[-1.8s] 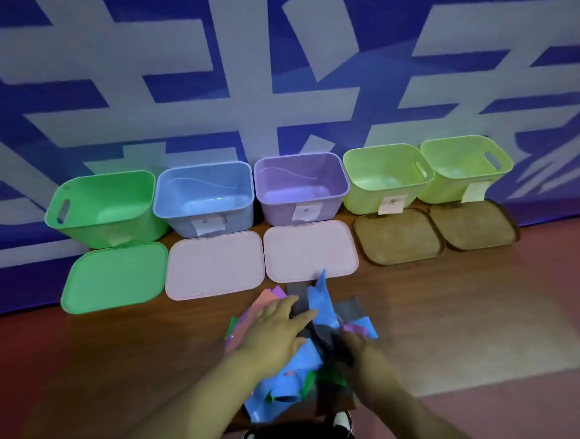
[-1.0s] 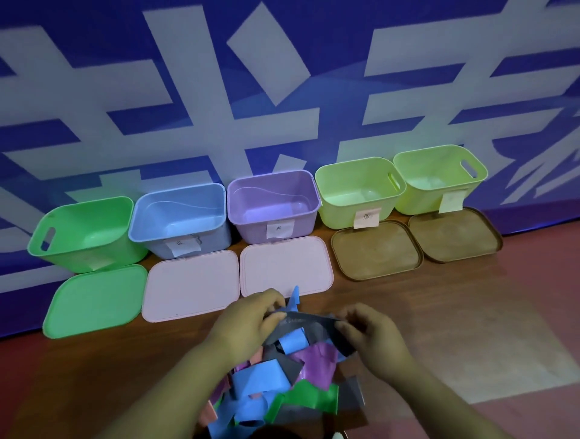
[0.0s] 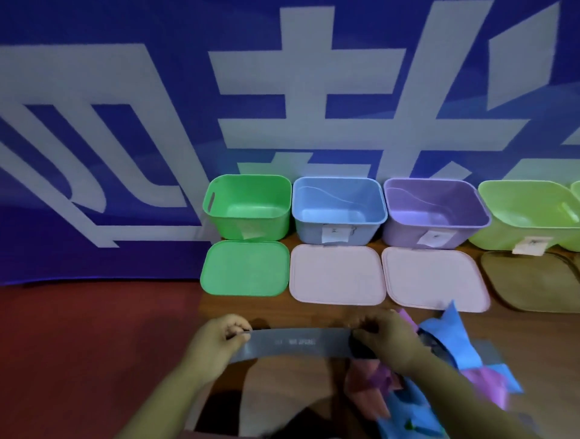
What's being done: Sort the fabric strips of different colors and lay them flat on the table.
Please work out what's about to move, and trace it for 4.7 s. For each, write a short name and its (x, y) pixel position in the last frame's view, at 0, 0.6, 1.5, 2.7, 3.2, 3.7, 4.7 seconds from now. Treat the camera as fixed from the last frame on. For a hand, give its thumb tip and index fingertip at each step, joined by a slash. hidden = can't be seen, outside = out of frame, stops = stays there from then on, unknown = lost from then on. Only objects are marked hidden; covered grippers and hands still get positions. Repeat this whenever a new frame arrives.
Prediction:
gray fabric strip: (297, 343) (271, 328) (274, 322) stops
gray fabric strip: (487, 353) (487, 353) (487, 353) (497, 335) (565, 301) outside (267, 332)
left hand: (246, 337)/(250, 336) (228, 317)/(231, 300) (436, 349)/(431, 324) (476, 335)/(482, 319) (528, 322)/(537, 304) outside (205, 342)/(217, 333)
right hand: (360, 337)/(358, 338) (314, 319)/(317, 312) (521, 385)/(512, 363) (546, 319)/(523, 300) outside outside (340, 319)/(328, 312)

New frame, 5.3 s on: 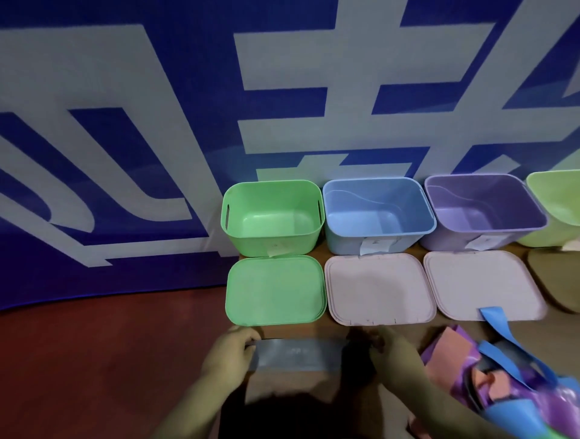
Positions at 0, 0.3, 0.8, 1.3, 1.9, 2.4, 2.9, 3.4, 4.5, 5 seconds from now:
blue fabric strip: (509, 348) (509, 348) (509, 348) (509, 348) (530, 365) outside (477, 372) (325, 417) (327, 425) (327, 425)
salmon pink fabric strip: (446, 362) (446, 362) (446, 362) (446, 362) (446, 362) (446, 362) (446, 362) (446, 362) (446, 362) (441, 376)
left hand: (248, 350)/(261, 346) (270, 352)/(271, 330) (399, 369)/(394, 340) (515, 376)/(503, 344) (530, 363)/(525, 351) (563, 323)/outside (424, 354)/(448, 358) (257, 409)/(271, 406) (434, 409)/(427, 375) (430, 395)/(429, 374)
right hand: (374, 355)/(364, 335) (383, 347)/(378, 337) (493, 373)/(483, 351) outside outside/(559, 356) outside (541, 394)/(526, 378) (386, 410)/(377, 407) (516, 401)/(499, 384) (471, 344)/(465, 336)

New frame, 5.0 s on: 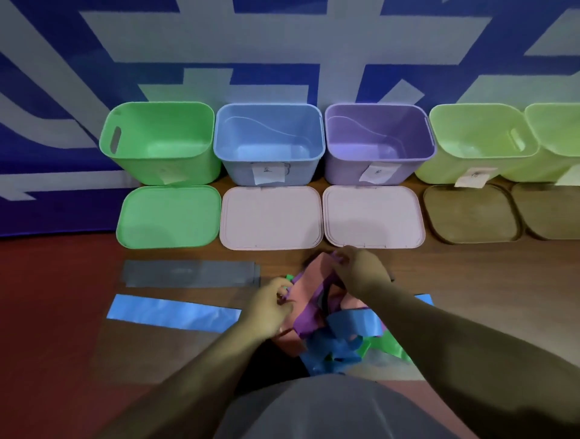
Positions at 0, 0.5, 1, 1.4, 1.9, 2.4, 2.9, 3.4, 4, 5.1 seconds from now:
blue fabric strip: (343, 337) (343, 337) (343, 337) (343, 337) (343, 337) (343, 337) (343, 337) (343, 337) (340, 339) (373, 305)
salmon pink fabric strip: (306, 291) (294, 291) (265, 289) (219, 300) (158, 310) (156, 348) (154, 360) (158, 356) stops
purple fabric strip: (311, 315) (314, 299) (304, 288) (314, 279) stops
left hand: (292, 306)/(295, 290) (273, 293)/(287, 279) (261, 279)/(279, 268) (212, 284)/(223, 274) (128, 337)/(151, 310) (122, 336)/(115, 328) (128, 341)/(130, 313) (205, 330)/(207, 296) (329, 335)/(329, 302) (328, 289)/(329, 284)
right hand: (333, 263)/(334, 258) (343, 257)/(335, 248) (328, 269)/(323, 262) (250, 271)/(241, 268) (209, 283)/(205, 270) (235, 345)/(230, 341) (228, 355)/(237, 346) (287, 346)/(293, 328) (376, 324)/(376, 313) (412, 277)/(414, 269)

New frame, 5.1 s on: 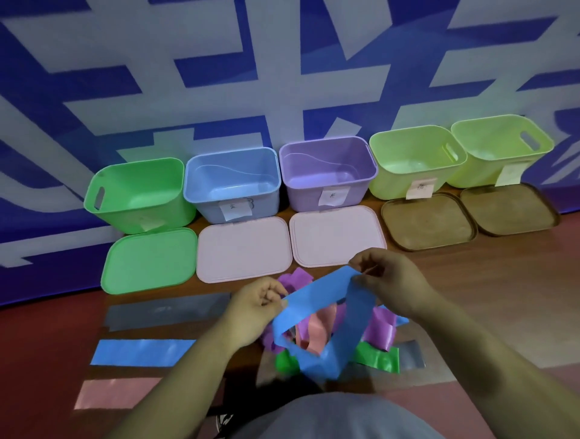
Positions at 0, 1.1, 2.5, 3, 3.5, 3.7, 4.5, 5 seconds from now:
blue fabric strip: (326, 312) (204, 298) (171, 349) (163, 346) stops
purple fabric strip: (290, 285) (290, 285) (290, 285) (290, 285) (280, 307) (281, 305) (289, 295) (291, 287)
left hand: (286, 303)/(286, 298) (181, 306)/(185, 270) (104, 352)/(121, 324) (145, 337)/(153, 310) (239, 325)/(241, 300) (263, 324)/(263, 305) (276, 320)/(272, 306) (268, 306)/(265, 300)
right hand: (357, 281)/(354, 273) (200, 278)/(193, 264) (193, 348)/(197, 332) (219, 329)/(222, 317) (306, 294)/(305, 283) (303, 280)/(300, 269) (318, 274)/(307, 255) (334, 277)/(325, 257)

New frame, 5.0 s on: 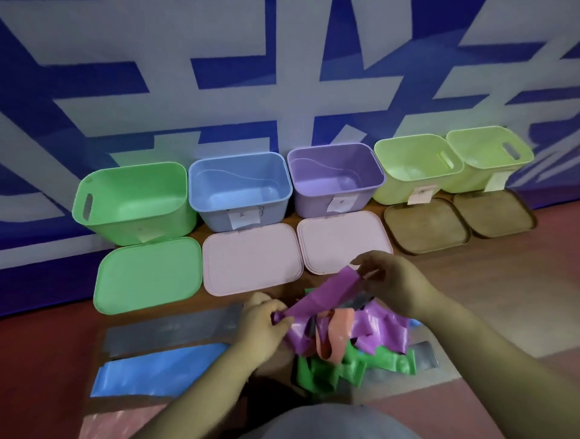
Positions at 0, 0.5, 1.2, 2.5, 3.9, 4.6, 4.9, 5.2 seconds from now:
purple fabric strip: (319, 299) (348, 301) (495, 265) (491, 254) (491, 254) (491, 254) (491, 254) hidden
purple fabric strip: (381, 328) (381, 328) (381, 328) (373, 326) (441, 287) (451, 275) (453, 275) (447, 277)
salmon pink fabric strip: (335, 333) (335, 333) (335, 333) (335, 333) (344, 297) (421, 274) (425, 266) (425, 264)
left hand: (290, 319)/(287, 312) (316, 308)/(311, 296) (413, 278)/(417, 271) (370, 321)/(364, 302) (420, 291)/(439, 278) (434, 277)/(431, 277) (432, 269)/(436, 269) (430, 262)/(434, 261)
right hand: (364, 287)/(355, 268) (405, 289)/(406, 272) (515, 264)/(514, 254) (413, 337)/(399, 323) (506, 267)/(517, 258) (515, 255)/(515, 247) (516, 257)/(509, 252) (504, 261)/(494, 249)

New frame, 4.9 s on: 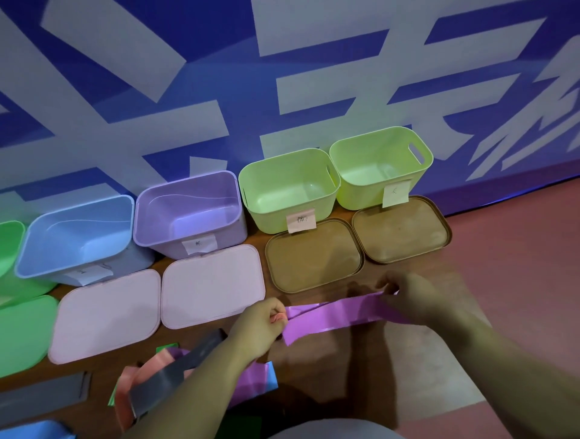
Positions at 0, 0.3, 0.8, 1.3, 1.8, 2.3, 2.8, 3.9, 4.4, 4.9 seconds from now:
purple fabric strip: (337, 315) (337, 315) (365, 304) stops
salmon pink fabric strip: (276, 318) (278, 314) (268, 322) (222, 348) (154, 383) (98, 437) outside outside outside hidden
gray fabric strip: (172, 376) (174, 371) (150, 391) (133, 398) (146, 390) (158, 383) (168, 377) (168, 377) (170, 373) (188, 372)
left hand: (281, 321)/(283, 322) (281, 312)/(284, 311) (276, 323)/(273, 318) (218, 365)/(220, 340) (133, 418)/(148, 384) outside outside outside outside/(66, 399) (112, 399)/(125, 389)
right hand: (385, 299)/(379, 292) (382, 301)/(377, 283) (288, 332)/(287, 311) (240, 336)/(229, 334) (187, 349)/(171, 335) (166, 407)/(146, 403) outside outside (111, 422)/(98, 413) (153, 357)/(150, 350)

